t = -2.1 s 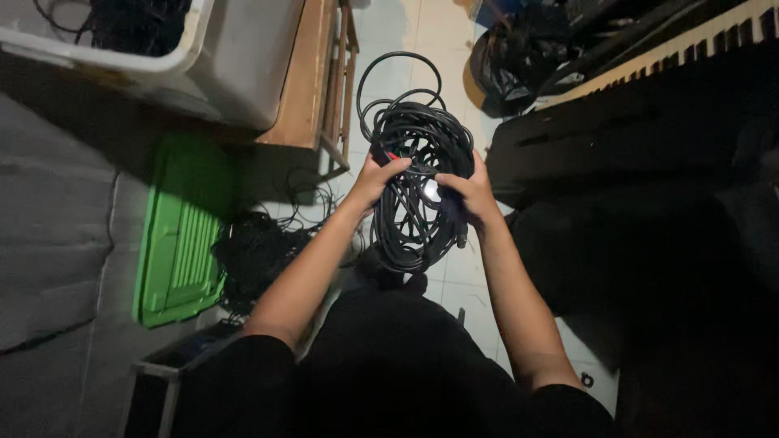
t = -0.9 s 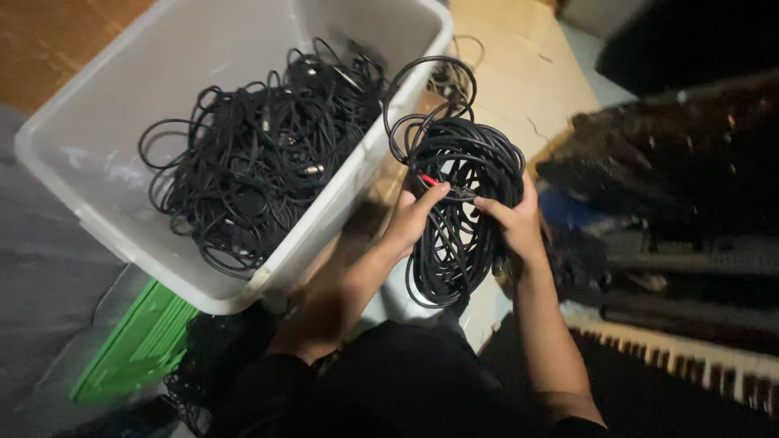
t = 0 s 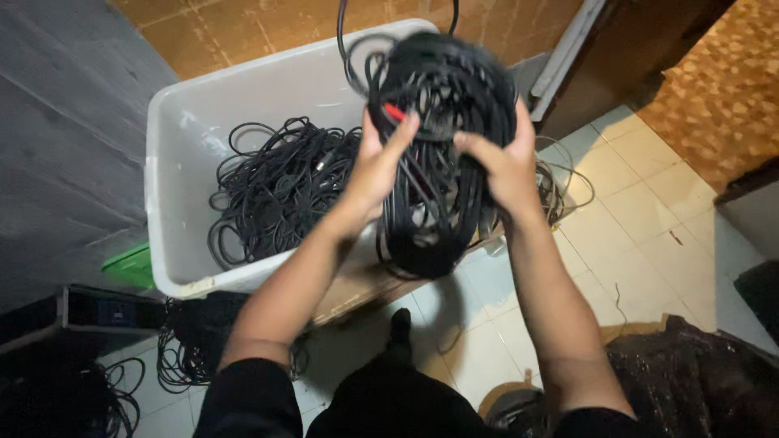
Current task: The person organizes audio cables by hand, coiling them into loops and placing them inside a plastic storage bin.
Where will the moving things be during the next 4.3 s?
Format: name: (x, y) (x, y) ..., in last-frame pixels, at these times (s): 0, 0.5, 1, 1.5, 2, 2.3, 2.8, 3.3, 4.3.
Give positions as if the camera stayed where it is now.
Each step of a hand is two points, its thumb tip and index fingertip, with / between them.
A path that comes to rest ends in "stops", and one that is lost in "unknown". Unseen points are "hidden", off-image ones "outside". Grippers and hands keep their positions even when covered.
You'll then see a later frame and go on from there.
large black cable coil with red plug: (441, 144) (420, 97) (426, 170) (387, 179) (387, 179) hidden hidden hidden hidden
left hand: (410, 120)/(396, 93) (402, 82)/(390, 66) (437, 173)/(436, 151) (400, 295)/(389, 266) outside/(305, 418) outside outside outside outside
right hand: (457, 139)/(485, 81) (440, 88)/(456, 57) (439, 151)/(436, 140) (419, 259)/(410, 241) (351, 371)/(346, 366) outside/(320, 435) outside outside outside

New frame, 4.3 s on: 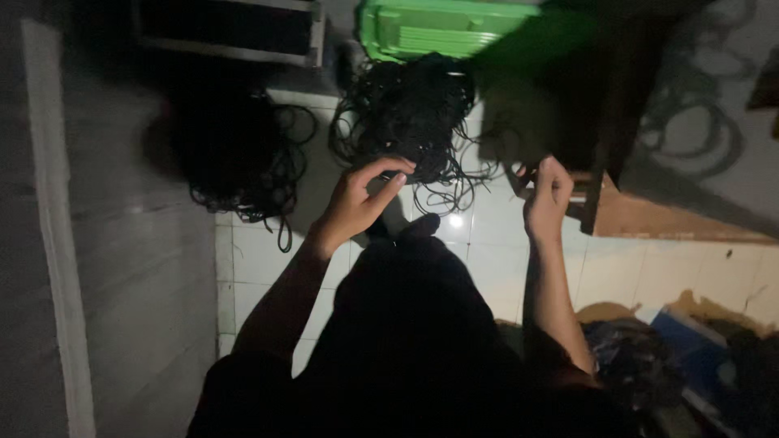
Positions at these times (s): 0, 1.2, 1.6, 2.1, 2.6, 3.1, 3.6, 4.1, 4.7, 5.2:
black cable coil with silver plugs: hidden hidden hidden hidden hidden (355, 148) (438, 162) (523, 211) (721, 247) outside
left hand: (403, 179)/(409, 171) (360, 122)/(367, 121) (355, 121)/(359, 118) (348, 120)/(348, 114) (337, 155)/(338, 149) (341, 157)/(358, 110) (450, 136)/(463, 134) (559, 184)/(566, 180) (717, 224)/(715, 226) outside
right hand: (548, 158)/(525, 175) (487, 171)/(473, 182) (416, 139)/(411, 148) (378, 106)/(384, 102) unknown

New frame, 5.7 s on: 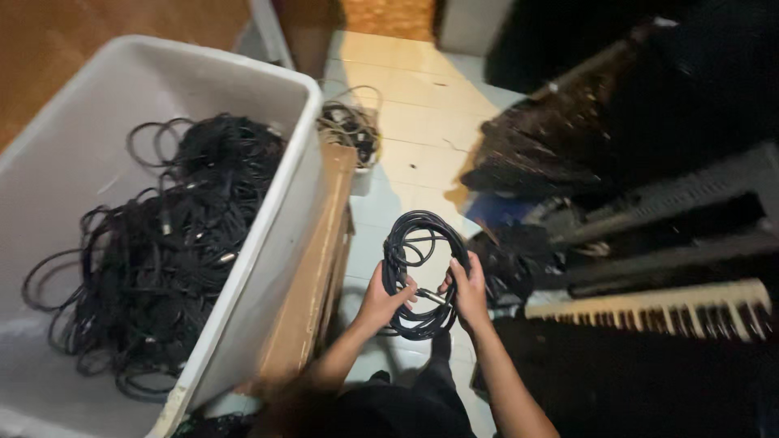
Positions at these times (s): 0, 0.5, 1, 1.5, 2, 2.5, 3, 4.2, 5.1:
black cable coil with silver plugs: (425, 274) (396, 204) (269, 191) (114, 126) (172, 193) hidden hidden hidden hidden
left hand: (413, 288)/(402, 269) (396, 242)/(373, 220) (280, 228)/(242, 225) (110, 168)/(80, 154) (182, 206)/(156, 187) (260, 287)/(236, 279) outside outside outside
right hand: (452, 260)/(450, 256) (417, 179)/(417, 178) (287, 158)/(274, 135) (142, 88)/(130, 50) (186, 172)/(157, 154) (265, 238)/(246, 246) (289, 374)/(284, 382) outside outside

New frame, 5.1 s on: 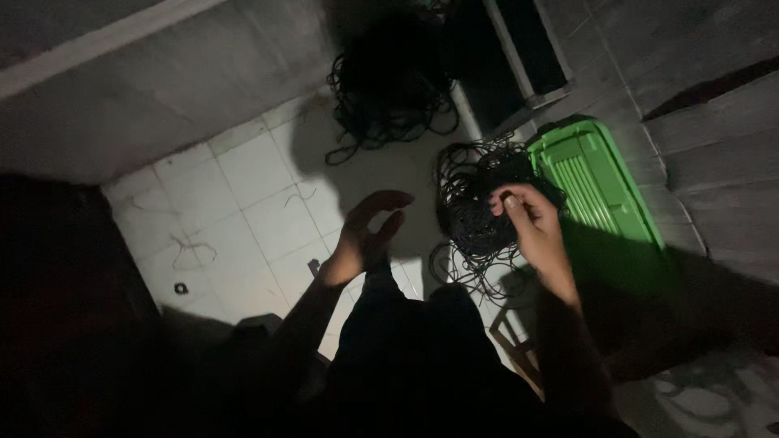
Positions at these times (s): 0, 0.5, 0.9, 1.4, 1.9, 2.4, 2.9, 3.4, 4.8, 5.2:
small coiled black power cord: hidden hidden hidden hidden hidden hidden (573, 136) (616, 124) (530, 345) (534, 437)
left hand: (401, 214)/(408, 199) (441, 86)/(451, 78) (537, 59)/(547, 62) (631, 47)/(646, 51) (587, 93)/(595, 93) (529, 118)/(532, 113) (528, 111)/(530, 114) (590, 114)/(645, 106) (542, 338)/(562, 355) (549, 424)/(566, 434)
right hand: (509, 199)/(498, 195) (551, 117)/(545, 111) (646, 155)/(638, 150) (678, 180)/(673, 175) (577, 162)/(576, 161) (539, 144)/(543, 150) (564, 150)/(552, 154) (608, 145)/(593, 149) (511, 359)/(509, 359) outside

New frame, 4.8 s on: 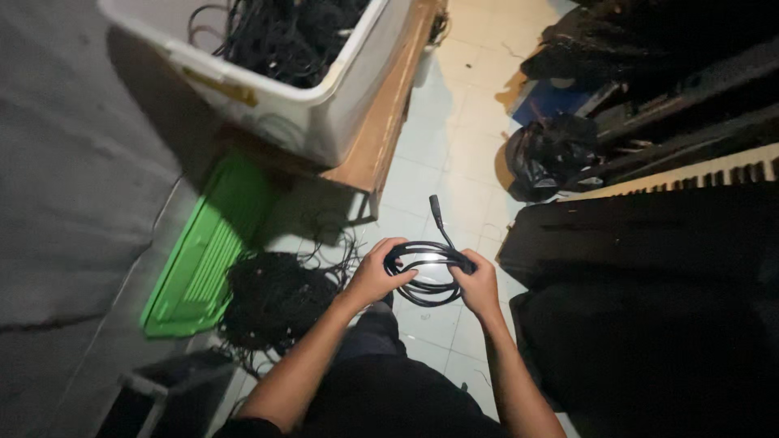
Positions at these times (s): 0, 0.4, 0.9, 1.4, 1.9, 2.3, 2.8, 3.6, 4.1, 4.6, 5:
small coiled black power cord: (427, 271) (477, 184) (507, 63) outside outside outside outside outside hidden hidden hidden
left hand: (415, 276)/(407, 242) (457, 187)/(448, 166) (487, 52)/(484, 54) outside outside outside outside outside (578, 57)/(560, 62) (550, 204)/(536, 212) (511, 287)/(501, 298)
right hand: (451, 265)/(451, 264) (499, 181)/(498, 186) (522, 62)/(530, 47) outside outside outside outside outside (491, 27)/(495, 36) (478, 183)/(482, 188) (434, 265)/(438, 267)

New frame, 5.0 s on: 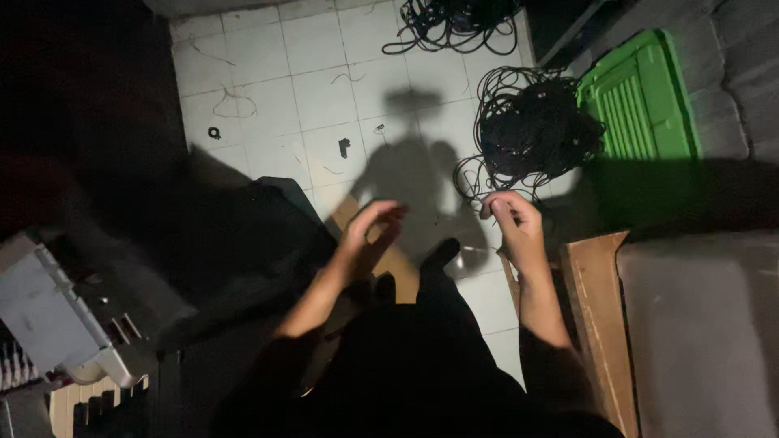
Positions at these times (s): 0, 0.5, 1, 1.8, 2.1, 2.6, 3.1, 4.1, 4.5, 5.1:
left hand: (402, 227)/(407, 207) (382, 91)/(388, 71) (379, 23)/outside outside outside outside outside outside outside outside
right hand: (495, 202)/(487, 204) (490, 90)/(482, 97) (490, 18)/(481, 25) outside outside outside outside outside/(542, 1) outside outside

